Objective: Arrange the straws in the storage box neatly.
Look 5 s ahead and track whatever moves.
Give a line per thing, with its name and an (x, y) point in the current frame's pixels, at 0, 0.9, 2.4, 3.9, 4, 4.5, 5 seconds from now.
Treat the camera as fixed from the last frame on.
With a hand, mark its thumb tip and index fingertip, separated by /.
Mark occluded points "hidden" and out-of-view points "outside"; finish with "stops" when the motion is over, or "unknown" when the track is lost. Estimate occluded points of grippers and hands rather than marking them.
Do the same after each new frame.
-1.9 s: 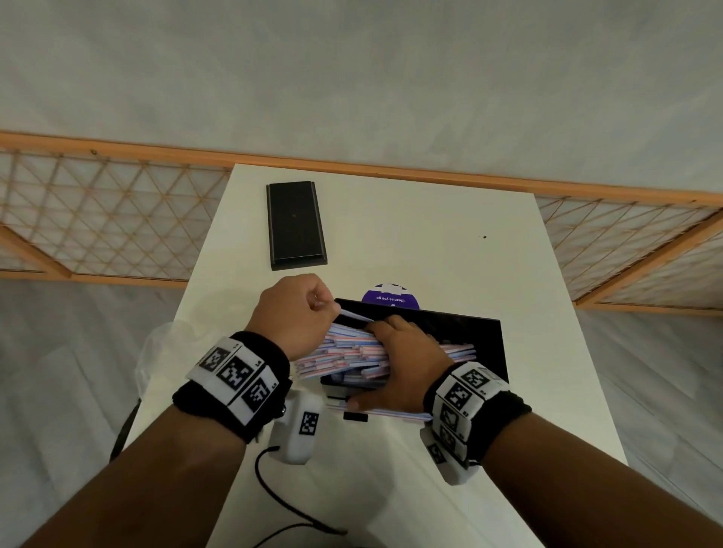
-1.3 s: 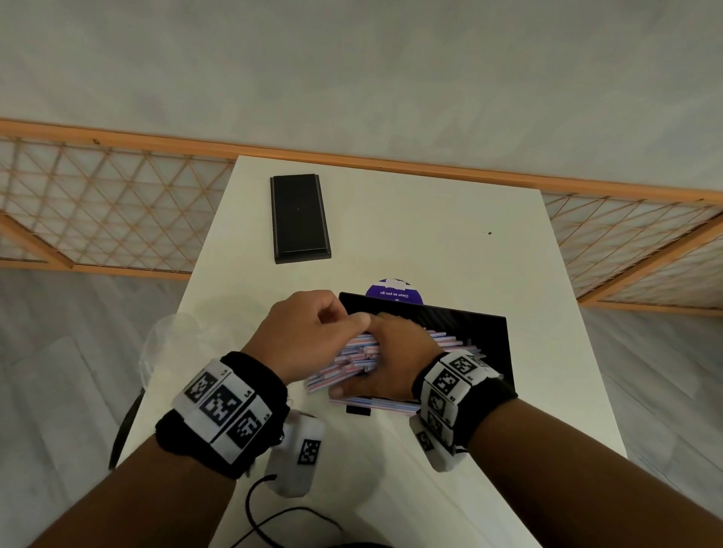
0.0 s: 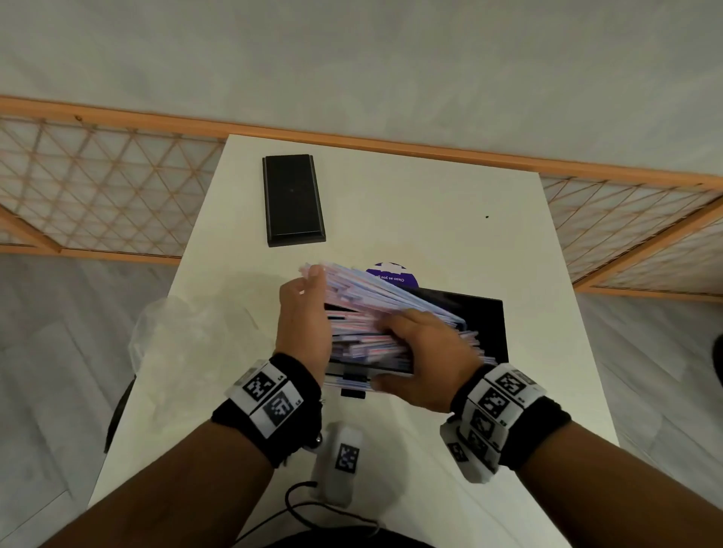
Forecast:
bundle of pink and blue striped straws: (382, 323) (387, 316) (403, 330) (388, 319) stops
few loose striped straws: (359, 385) (359, 385) (389, 402) hidden hidden hidden hidden
left hand: (318, 252)/(328, 281) (358, 260)/(316, 275) (299, 341)/(315, 349) (338, 257)/(321, 281) (338, 264)/(323, 284) (344, 276)/(316, 287) (381, 320)/(349, 318)
right hand: (370, 385)/(377, 328) (346, 376)/(380, 324) (427, 435)/(426, 426) (393, 375)/(411, 333) (388, 392)/(401, 331) (374, 379)/(408, 334) (391, 387)/(423, 346)

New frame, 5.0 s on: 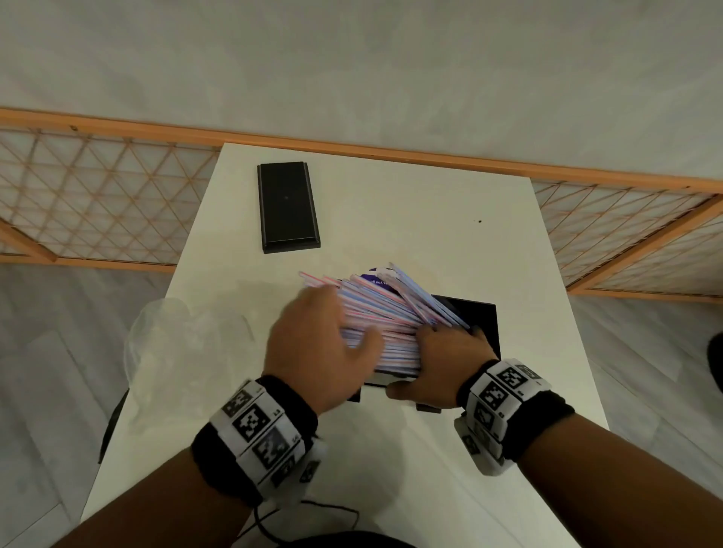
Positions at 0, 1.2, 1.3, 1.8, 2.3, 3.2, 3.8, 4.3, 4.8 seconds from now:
bundle of pink and blue striped straws: (384, 321) (392, 340) (396, 340) (388, 332) (382, 340) (392, 340) (403, 343) (395, 344) (395, 346)
left hand: (374, 325)/(342, 324) (397, 396)/(380, 341) (401, 393)/(380, 334) (405, 393)/(386, 378) (293, 253)/(280, 253) (330, 276)/(332, 312) (353, 298)/(343, 300) (335, 299)/(336, 295) (378, 392)/(385, 333)
right hand: (385, 392)/(418, 350) (407, 406)/(419, 365) (416, 397)/(432, 357) (396, 385)/(405, 334) (379, 386)/(390, 348) (359, 348)/(371, 326) (344, 349)/(353, 322) (358, 404)/(391, 337) (391, 402)/(393, 337)

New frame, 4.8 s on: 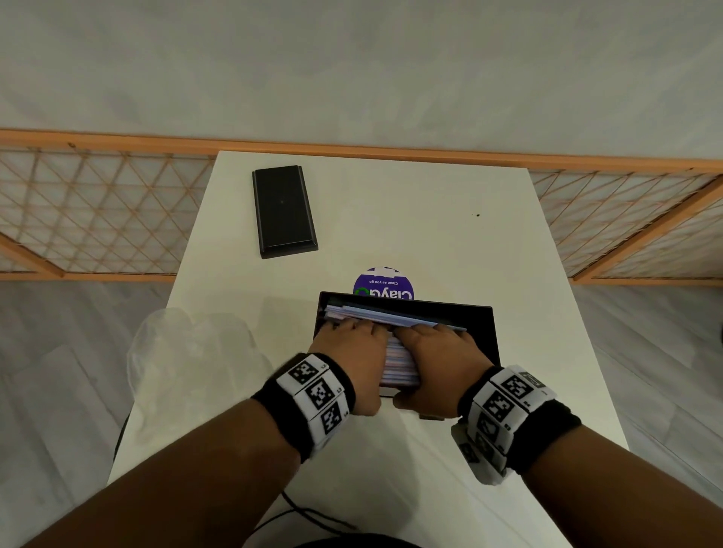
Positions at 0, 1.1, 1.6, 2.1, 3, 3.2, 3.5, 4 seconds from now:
bundle of pink and blue striped straws: (395, 345) (403, 329) (399, 336) (396, 345) (377, 353) (385, 345) (394, 353) (399, 354)
left hand: (379, 392)/(384, 332) (383, 307)/(381, 294) (381, 288)/(384, 294) (376, 295)/(369, 300) (374, 251)/(378, 301) (333, 266)/(328, 294) (383, 400)/(387, 333) (387, 391)/(391, 333)
right hand: (392, 400)/(392, 335) (401, 392)/(391, 350) (393, 407)/(382, 338) (384, 399)/(379, 342) (362, 332)/(388, 339) (355, 382)/(393, 336) (371, 414)/(381, 335) (392, 411)/(397, 337)

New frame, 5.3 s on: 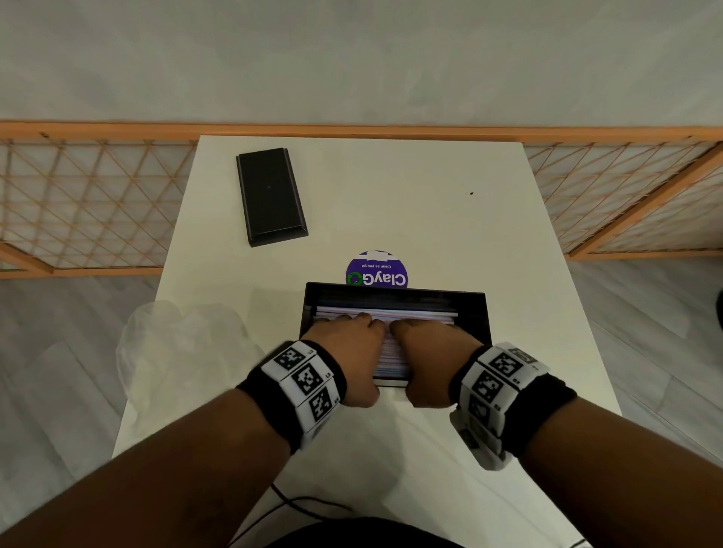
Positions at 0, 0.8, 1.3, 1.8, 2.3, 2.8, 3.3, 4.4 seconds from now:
left hand: (373, 386)/(378, 334) (392, 390)/(385, 324) (379, 380)/(373, 336) (376, 382)/(369, 337) (380, 378)/(384, 335) (377, 378)/(370, 334) (372, 381)/(370, 340) (374, 383)/(372, 341)
right hand: (410, 385)/(397, 346) (390, 390)/(383, 334) (398, 388)/(393, 347) (401, 389)/(398, 343) (399, 387)/(389, 355) (400, 386)/(397, 342) (404, 388)/(399, 351) (399, 390)/(394, 348)

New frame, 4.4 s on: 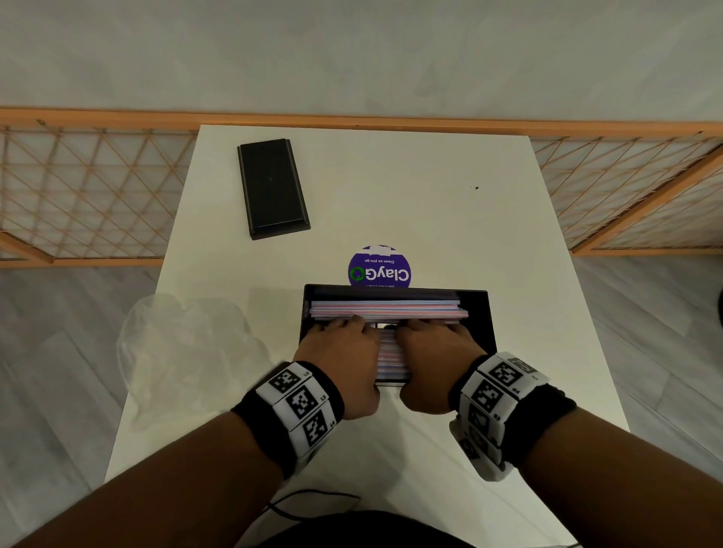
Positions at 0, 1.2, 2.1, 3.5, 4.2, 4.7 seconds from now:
left hand: (377, 380)/(374, 337) (381, 382)/(377, 345) (376, 380)/(373, 351) (373, 388)/(380, 354) (378, 382)/(375, 357) (372, 385)/(374, 360)
right hand: (402, 388)/(396, 345) (403, 388)/(399, 354) (405, 388)/(407, 365) (405, 391)/(393, 368) (409, 389)/(400, 360) (404, 391)/(398, 373)

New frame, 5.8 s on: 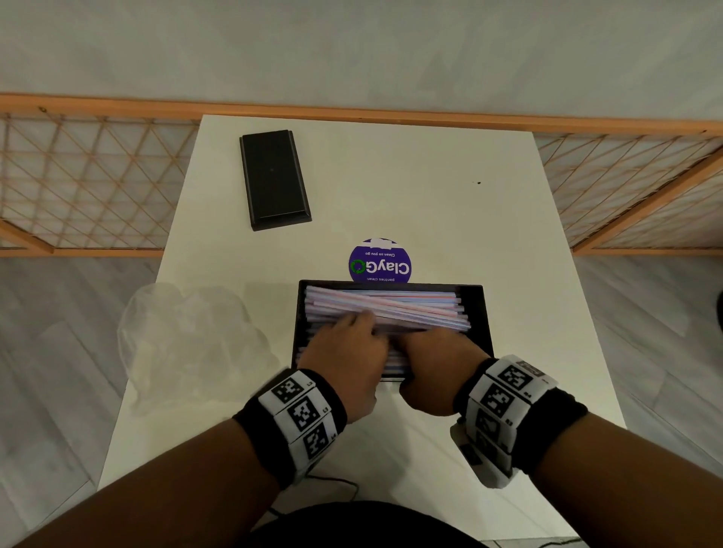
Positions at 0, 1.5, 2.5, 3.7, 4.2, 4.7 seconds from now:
left hand: (375, 374)/(382, 346) (384, 370)/(392, 349) (375, 376)/(384, 352) (380, 374)/(388, 347) (361, 373)/(354, 371) (359, 375)/(356, 374)
right hand: (406, 382)/(395, 363) (405, 381)/(394, 360) (408, 377)/(412, 369) (405, 379)/(394, 364) (409, 382)/(410, 379) (411, 382)/(408, 378)

